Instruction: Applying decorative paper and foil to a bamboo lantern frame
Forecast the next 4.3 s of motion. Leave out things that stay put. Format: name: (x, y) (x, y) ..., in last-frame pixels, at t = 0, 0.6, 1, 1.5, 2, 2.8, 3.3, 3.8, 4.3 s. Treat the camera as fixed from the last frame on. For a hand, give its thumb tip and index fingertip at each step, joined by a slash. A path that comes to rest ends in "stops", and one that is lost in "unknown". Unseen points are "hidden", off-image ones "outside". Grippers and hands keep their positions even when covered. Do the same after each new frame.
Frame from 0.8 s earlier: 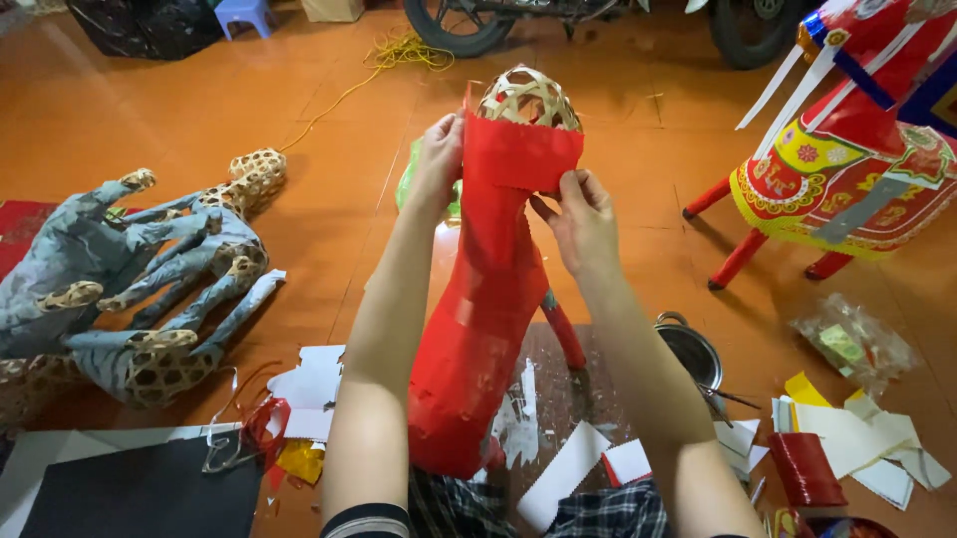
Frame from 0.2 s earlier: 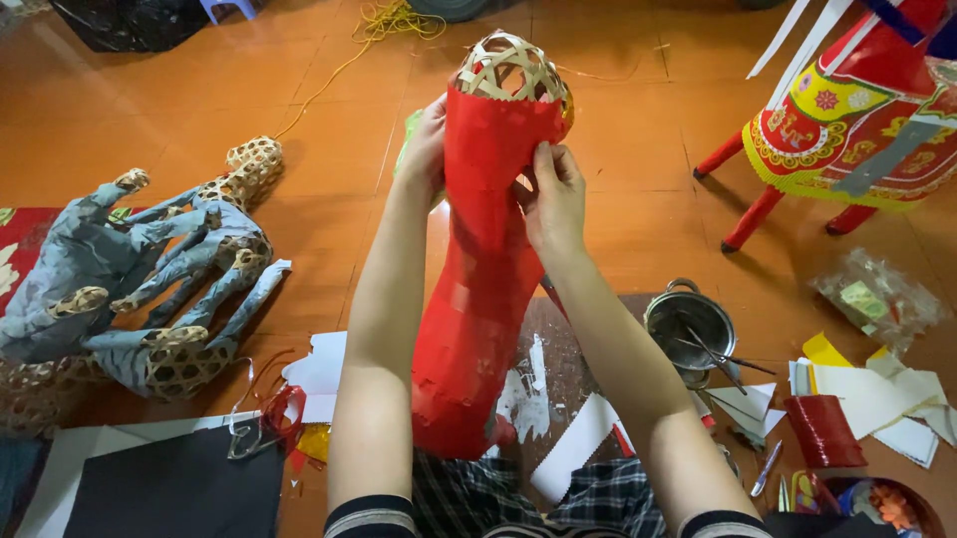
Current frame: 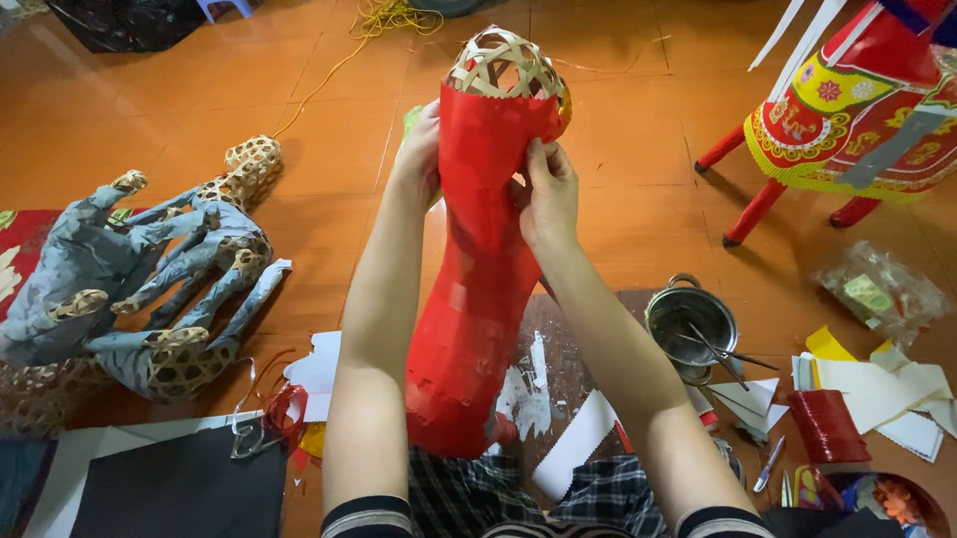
red paper-covered bamboo horse frame: (483, 251) (487, 235) (493, 239) (489, 235) (486, 279) (548, 233) (561, 229) (555, 189) (552, 214)
left hand: (458, 91)/(469, 83) (460, 88)/(474, 79) (431, 99)/(468, 113) (408, 103)/(451, 111) (418, 436)/(423, 433) (523, 330)/(505, 302) (504, 334)/(505, 308) (499, 298)/(480, 267) (545, 206)/(496, 152)
right hand: (530, 136)/(528, 162) (527, 149)/(535, 158) (496, 171)/(528, 143) (537, 155)/(525, 139) (549, 318)/(540, 275) (496, 307)/(521, 267) (577, 331)/(597, 300) (631, 239)/(618, 215) (633, 212)/(622, 148)

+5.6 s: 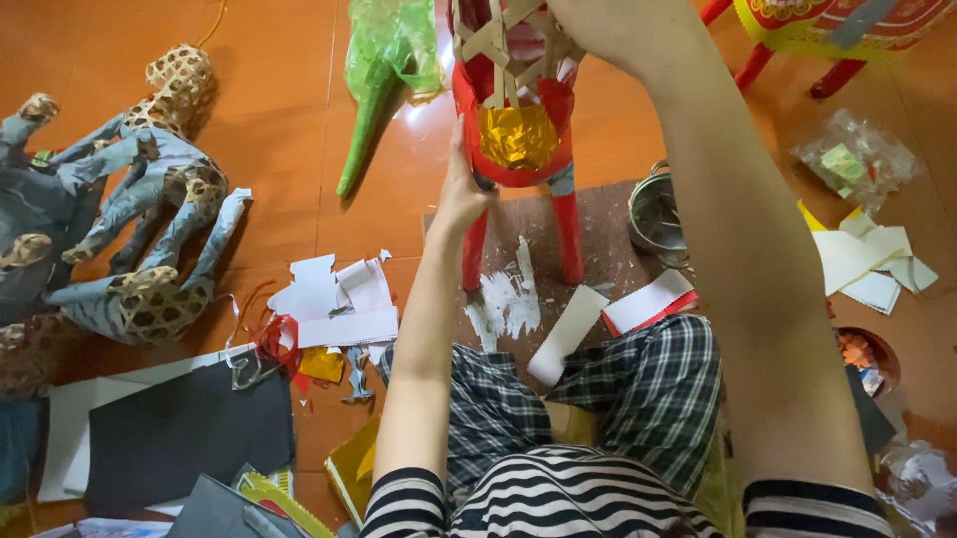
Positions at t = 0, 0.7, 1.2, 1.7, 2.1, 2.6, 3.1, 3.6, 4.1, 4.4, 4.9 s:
red paper-covered bamboo horse frame: (516, 105) (510, 112) (524, 95) (507, 184) (502, 195) stops
white serrated paper strip: (568, 332) (568, 332) (568, 332) (568, 332) (563, 353) (541, 347) (514, 342) (508, 349) (513, 344) (511, 345) (521, 334)
thin glue brush: (676, 219) (676, 219) (676, 219) (676, 219) (676, 219) (662, 238) (603, 282) (548, 324) (493, 366) (497, 313) (503, 282)
left hand: (492, 185)/(458, 113) (500, 202)/(462, 126) (494, 72)/(455, 26) (431, 170)/(424, 146) (545, 399)/(523, 384) (522, 381)/(522, 373) (509, 367)/(511, 371) (519, 387)/(515, 388) (515, 378)/(513, 386) (512, 378)/(511, 386) (515, 377)/(515, 373)

